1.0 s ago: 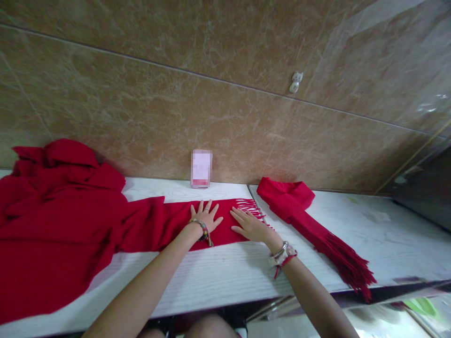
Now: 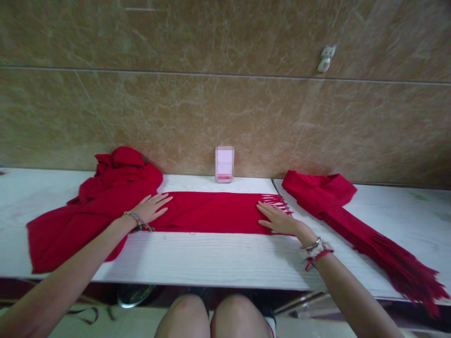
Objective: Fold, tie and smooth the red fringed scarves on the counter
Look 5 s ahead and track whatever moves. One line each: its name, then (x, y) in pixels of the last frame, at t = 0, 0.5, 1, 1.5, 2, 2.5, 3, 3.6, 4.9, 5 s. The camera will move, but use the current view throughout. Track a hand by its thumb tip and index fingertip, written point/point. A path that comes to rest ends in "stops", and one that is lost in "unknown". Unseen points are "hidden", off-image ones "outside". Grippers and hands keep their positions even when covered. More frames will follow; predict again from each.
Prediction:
left hand: (165, 207)/(172, 198) (191, 207)/(196, 197) (193, 217)/(200, 203) (186, 200)/(190, 203) (189, 208)/(193, 207) (183, 221)/(193, 220) (184, 222)/(187, 226) (182, 226)/(183, 228) stops
right hand: (259, 222)/(253, 208) (253, 214)/(246, 207) (227, 231)/(218, 222) (228, 230)/(219, 223) (228, 231)/(220, 223) (229, 224)/(220, 222) (228, 226)/(222, 225) (226, 227)/(223, 228) stops

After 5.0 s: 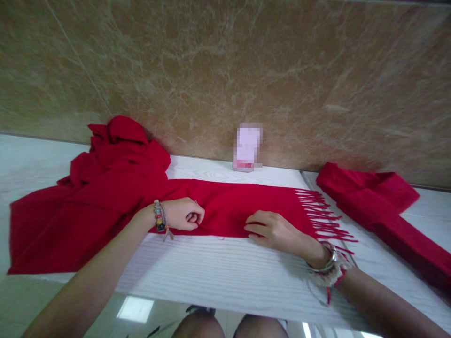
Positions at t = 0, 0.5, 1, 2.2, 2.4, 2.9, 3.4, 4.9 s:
red fringed scarf: (227, 209) (226, 209) (226, 209) (227, 210) (227, 210) (226, 211) (226, 212) (236, 211)
left hand: (194, 225)/(195, 228) (195, 224)/(194, 226) (195, 224)/(194, 225) (195, 225)/(194, 226) (193, 227)/(195, 228) (193, 234)/(197, 235) (216, 216)/(220, 207) (253, 229)/(256, 207)
right hand: (249, 234)/(243, 232) (259, 227)/(244, 226) (254, 231)/(243, 229) (255, 224)/(248, 224) (258, 228)/(252, 232) (259, 232)/(254, 239) (266, 231)/(254, 235) (330, 235)/(315, 239)

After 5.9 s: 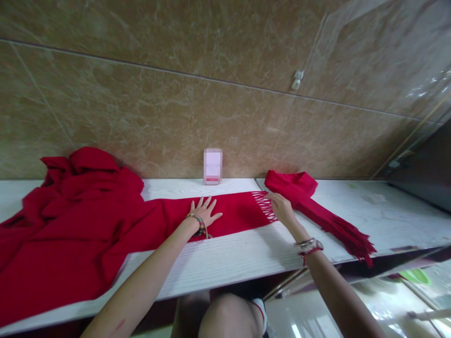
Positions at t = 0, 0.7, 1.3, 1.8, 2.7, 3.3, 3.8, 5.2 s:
red fringed scarf: (210, 217) (209, 214) (209, 215) (212, 216) (211, 217) (211, 217) (211, 217) (193, 218)
left hand: (220, 212)/(215, 200) (219, 213)/(210, 199) (211, 207)/(204, 198) (212, 208)/(208, 199) (211, 208)/(207, 199) (208, 207)/(201, 198) unknown
right hand: (273, 201)/(261, 199) (253, 206)/(250, 199) (222, 208)/(220, 198) unknown

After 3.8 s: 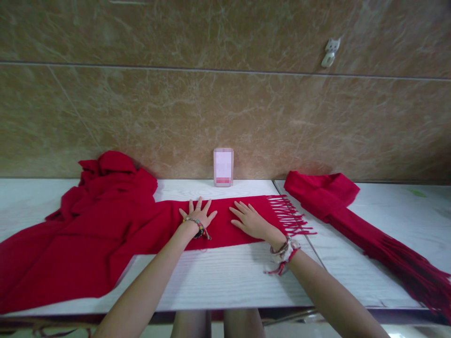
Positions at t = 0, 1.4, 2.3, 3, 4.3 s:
red fringed scarf: (218, 223) (200, 222) (196, 228) (196, 228) (206, 226)
crumpled bunch of red scarves: (95, 221) (95, 221) (95, 211) stops
right hand: (230, 222)/(228, 209) (239, 220)/(235, 209) (241, 220)/(236, 208) (239, 220)/(236, 208) (239, 236)/(235, 215)

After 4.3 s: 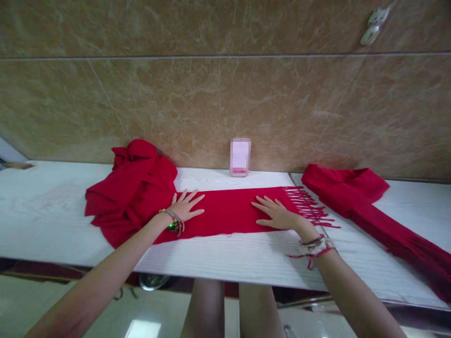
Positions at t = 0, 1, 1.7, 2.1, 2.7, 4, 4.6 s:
red fringed scarf: (222, 212) (233, 212) (233, 211) (233, 210) (228, 212) stops
left hand: (203, 211)/(203, 196) (228, 203)/(224, 191) (224, 194)/(225, 185) (225, 199)/(221, 189) (223, 207)/(218, 191) (221, 221)/(215, 199) (224, 214)/(221, 198)
right hand: (255, 224)/(250, 204) (249, 203)/(247, 190) (247, 202)/(245, 191) (274, 196)/(276, 187) (243, 218)/(245, 200) (252, 210)/(256, 194) (266, 221)/(266, 205)

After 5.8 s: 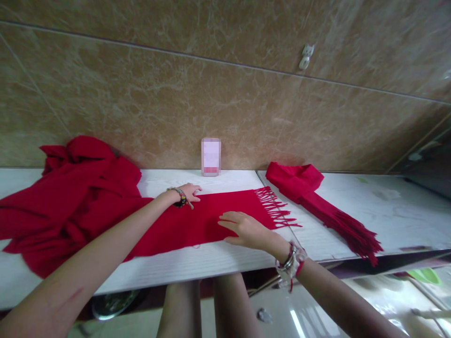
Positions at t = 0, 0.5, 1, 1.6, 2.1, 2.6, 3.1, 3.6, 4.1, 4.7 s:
red fringed scarf: (204, 219) (196, 215) (194, 214) (206, 210) (232, 199) (246, 215) (232, 214) (230, 213) stops
left hand: (202, 204)/(203, 195) (195, 200)/(193, 198) (196, 195)/(194, 194) (212, 187)/(211, 184) (237, 174)/(236, 170) unknown
right hand: (224, 238)/(217, 225) (197, 237)/(192, 235) (194, 235)/(191, 234) (219, 224)/(217, 223) (265, 212)/(251, 204) (284, 223)/(271, 211) (274, 223)/(258, 217) (272, 225)/(257, 222) (270, 223)/(261, 221) (270, 226)/(264, 224)

